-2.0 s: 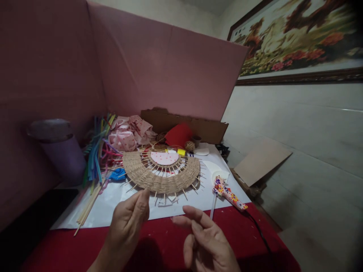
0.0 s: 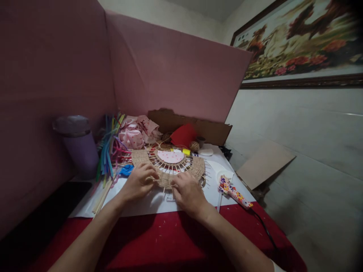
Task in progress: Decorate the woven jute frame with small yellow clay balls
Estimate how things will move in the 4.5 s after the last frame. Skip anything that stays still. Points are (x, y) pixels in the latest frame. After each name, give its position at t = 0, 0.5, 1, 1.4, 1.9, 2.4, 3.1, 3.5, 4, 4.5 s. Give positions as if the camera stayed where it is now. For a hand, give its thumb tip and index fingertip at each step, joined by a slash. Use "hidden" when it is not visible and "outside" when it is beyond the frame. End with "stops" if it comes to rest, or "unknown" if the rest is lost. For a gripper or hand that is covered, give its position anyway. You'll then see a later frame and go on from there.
woven jute fan-shaped frame: (169, 171) (168, 169) (167, 171) (169, 171) (169, 172) (175, 160) (170, 136) (168, 151) (167, 155) (166, 155)
left hand: (156, 179)/(158, 180) (160, 185)/(161, 185) (160, 185)/(161, 184) (147, 180)/(154, 175) (152, 185)/(160, 182) (163, 162)/(167, 159) (163, 110)/(159, 119) (158, 122)/(155, 129) (151, 129)/(151, 134) (154, 133)/(159, 125)
right hand: (175, 186)/(173, 186) (168, 188)/(169, 186) (174, 184)/(171, 182) (187, 178)/(183, 178) (186, 176)/(184, 179) (193, 174)/(190, 169) (187, 180)/(180, 175) stops

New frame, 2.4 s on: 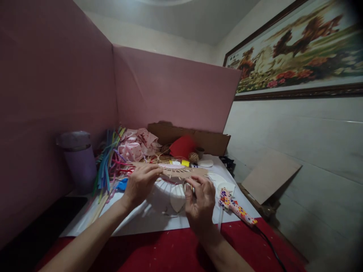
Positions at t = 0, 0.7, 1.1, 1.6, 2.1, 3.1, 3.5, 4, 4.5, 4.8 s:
woven jute fan-shaped frame: (172, 172) (167, 148) (164, 163) (163, 166) (163, 166) (163, 166) (162, 167) (162, 170) stops
left hand: (159, 174)/(164, 171) (160, 123)/(157, 132) (155, 135)/(152, 141) (148, 141)/(149, 146) (151, 145)/(157, 138) (148, 143)/(155, 139) (146, 145)/(152, 139) (148, 150)/(151, 146) (148, 150)/(152, 146) (151, 148)/(154, 145)
right hand: (189, 186)/(186, 181) (183, 193)/(176, 188) (183, 192)/(176, 187) (182, 192)/(176, 188) (181, 193)/(175, 188) (178, 193)/(172, 192) (176, 190)/(173, 194) (176, 191)/(172, 195) (182, 183)/(178, 187) (204, 157)/(205, 156)

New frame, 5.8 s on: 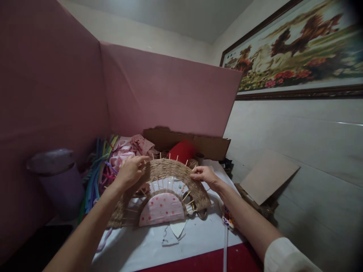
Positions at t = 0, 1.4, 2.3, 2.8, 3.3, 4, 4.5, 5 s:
woven jute fan-shaped frame: (161, 187) (163, 183) (165, 171) (164, 170) (166, 171) (165, 172) (164, 157) hidden
left hand: (140, 166)/(149, 159) (114, 181)/(114, 174) (118, 181)/(116, 171) (121, 182)/(119, 171) (125, 184)/(122, 173) (163, 187)/(163, 178) (163, 163)/(161, 158) unknown
right hand: (189, 176)/(195, 177) (196, 175)/(200, 177) (201, 166)/(203, 165) (201, 165)/(202, 164) (198, 163)/(200, 162) (197, 165)/(199, 165) (208, 155)/(209, 147) (191, 199)/(192, 194)

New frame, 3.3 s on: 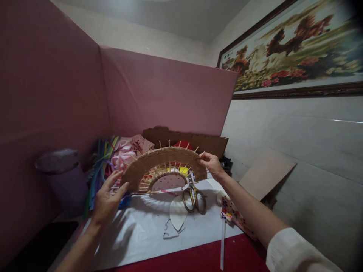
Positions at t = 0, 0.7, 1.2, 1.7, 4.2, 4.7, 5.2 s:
woven jute fan-shaped frame: (166, 168) (165, 170) (164, 155) hidden (171, 120) (148, 115) (144, 115)
gold-handled scissors: (193, 195) (193, 195) (193, 195) (191, 192) (198, 170) stops
left hand: (127, 182)/(124, 172) (163, 183)/(163, 175) (163, 161)/(161, 156) unknown
right hand: (196, 160)/(198, 159) (195, 163)/(197, 162) (205, 152)/(206, 145) (191, 195)/(192, 191) unknown

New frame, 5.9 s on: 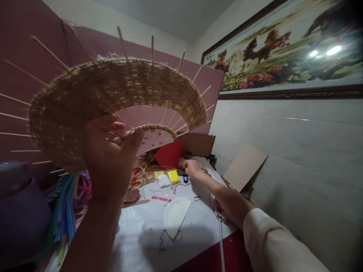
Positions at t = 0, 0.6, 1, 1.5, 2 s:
woven jute fan-shaped frame: (125, 110) (124, 107) (129, 103) (132, 106) (137, 111)
ball of jute twine: (181, 163) (181, 161) (169, 187) (165, 216) (161, 216)
left hand: (145, 133)/(120, 119) (134, 132)/(108, 120) (140, 132)/(114, 119) (137, 131)/(113, 120) (144, 135)/(123, 122)
right hand: (186, 168)/(184, 167) (182, 164)/(181, 157) (172, 193)/(169, 180) (166, 221)/(163, 207) (181, 189)/(182, 190)

